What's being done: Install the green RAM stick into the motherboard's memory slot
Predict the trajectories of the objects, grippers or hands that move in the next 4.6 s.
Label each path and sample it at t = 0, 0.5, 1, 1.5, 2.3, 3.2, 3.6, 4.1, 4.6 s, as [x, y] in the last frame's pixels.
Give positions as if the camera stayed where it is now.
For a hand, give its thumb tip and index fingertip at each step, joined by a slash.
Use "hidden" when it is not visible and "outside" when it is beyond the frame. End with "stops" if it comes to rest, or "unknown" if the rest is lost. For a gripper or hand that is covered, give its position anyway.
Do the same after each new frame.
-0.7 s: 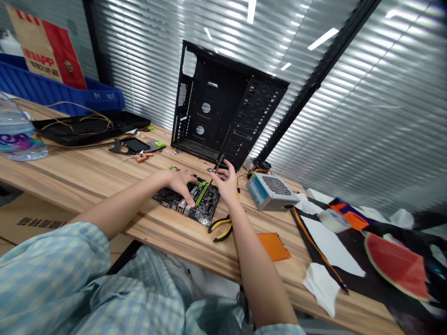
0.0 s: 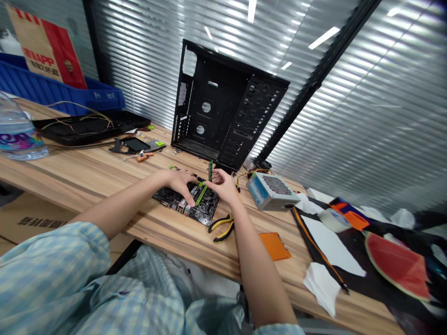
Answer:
green RAM stick: [210, 171] [210, 171] [211, 170] [212, 171] [212, 170] [225, 174] [227, 174] stops
right hand: [205, 182]/[209, 174] [204, 183]/[209, 174] [205, 182]/[211, 173] [206, 180]/[211, 172] [206, 180]/[211, 172] [220, 175]/[226, 170] [222, 173]/[229, 171] stops

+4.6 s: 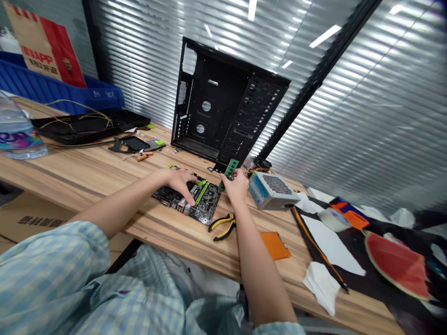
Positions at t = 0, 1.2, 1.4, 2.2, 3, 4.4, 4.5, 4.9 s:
right hand: [222, 174]/[231, 174] [225, 175]/[239, 158] [225, 175]/[236, 160] [226, 173]/[238, 159] [225, 174]/[238, 160] [227, 174]/[239, 162] [225, 176]/[236, 163] [224, 176]/[235, 164]

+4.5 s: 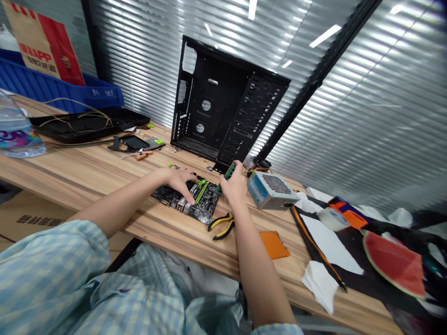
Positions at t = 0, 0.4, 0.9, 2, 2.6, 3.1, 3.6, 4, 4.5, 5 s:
right hand: [224, 175]/[236, 163] [224, 175]/[235, 163] [224, 175]/[234, 162] [224, 174]/[235, 162] [225, 174]/[236, 162] [223, 175]/[231, 160] [221, 176]/[229, 160] [223, 175]/[234, 160] [224, 175]/[235, 160] [220, 176]/[227, 161]

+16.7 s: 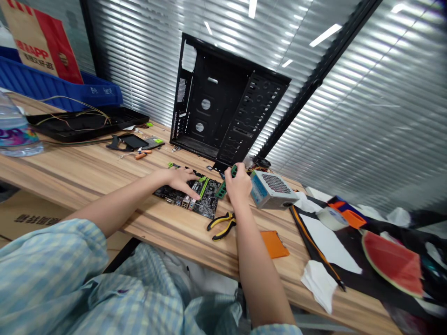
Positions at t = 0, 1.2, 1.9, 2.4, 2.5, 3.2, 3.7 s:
right hand: [230, 169]/[234, 167] [229, 172]/[228, 162] [229, 172]/[227, 163] [228, 172]/[224, 165] [227, 172]/[223, 169] [224, 171]/[222, 172] [221, 173]/[219, 172]

